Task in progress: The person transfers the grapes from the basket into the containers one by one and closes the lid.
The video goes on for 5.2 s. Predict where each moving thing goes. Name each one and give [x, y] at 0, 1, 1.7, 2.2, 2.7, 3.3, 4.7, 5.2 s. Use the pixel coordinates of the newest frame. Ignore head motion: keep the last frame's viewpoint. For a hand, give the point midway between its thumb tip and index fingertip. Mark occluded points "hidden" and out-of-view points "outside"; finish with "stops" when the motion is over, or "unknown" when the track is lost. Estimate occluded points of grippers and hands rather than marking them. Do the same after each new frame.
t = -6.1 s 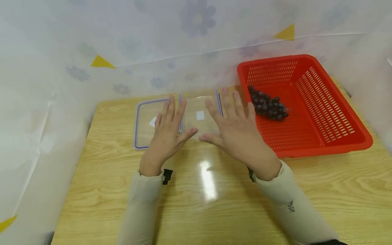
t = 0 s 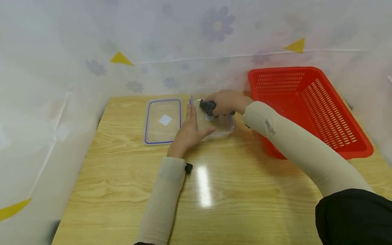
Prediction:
bunch of dark grapes: [214, 108] [208, 114] [211, 117] [210, 117] [210, 117] [209, 117] [214, 115] [214, 115]
left hand: [205, 116] [206, 115] [206, 116] [206, 116] [206, 115] [207, 115] [204, 113] [163, 106]
right hand: [210, 106] [201, 118] [206, 107] [206, 114] [203, 109] [202, 97] [196, 89] [174, 112]

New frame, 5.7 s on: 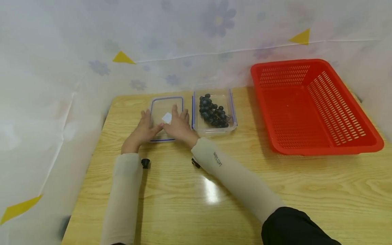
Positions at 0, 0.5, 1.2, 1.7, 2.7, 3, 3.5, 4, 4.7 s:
clear plastic lid with blue rim: [167, 118] [167, 119] [163, 107] [165, 87] [195, 85] [201, 87] [212, 97] [212, 102] [213, 102]
left hand: [157, 116] [157, 114] [150, 105] [146, 92] [176, 95] [183, 96] [194, 97] stops
right hand: [171, 113] [173, 109] [181, 92] [190, 80] [218, 80] [221, 85] [229, 93] [227, 95] [227, 97]

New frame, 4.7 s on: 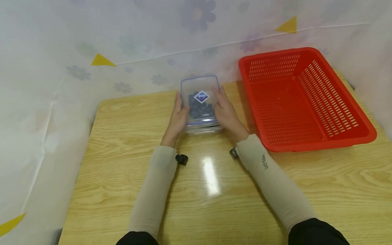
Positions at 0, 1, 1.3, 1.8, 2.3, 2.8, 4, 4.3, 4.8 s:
left hand: [183, 98] [183, 102] [184, 103] [190, 103] stops
right hand: [216, 94] [215, 99] [216, 100] [220, 100] [221, 101] [220, 100] [224, 98] [222, 98] [221, 96]

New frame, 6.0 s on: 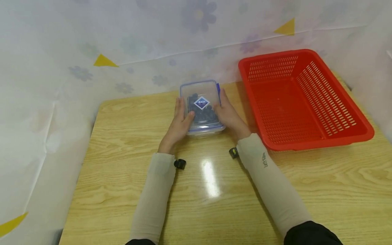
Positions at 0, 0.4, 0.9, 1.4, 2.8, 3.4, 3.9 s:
right hand: [221, 94] [216, 94] [210, 94] stops

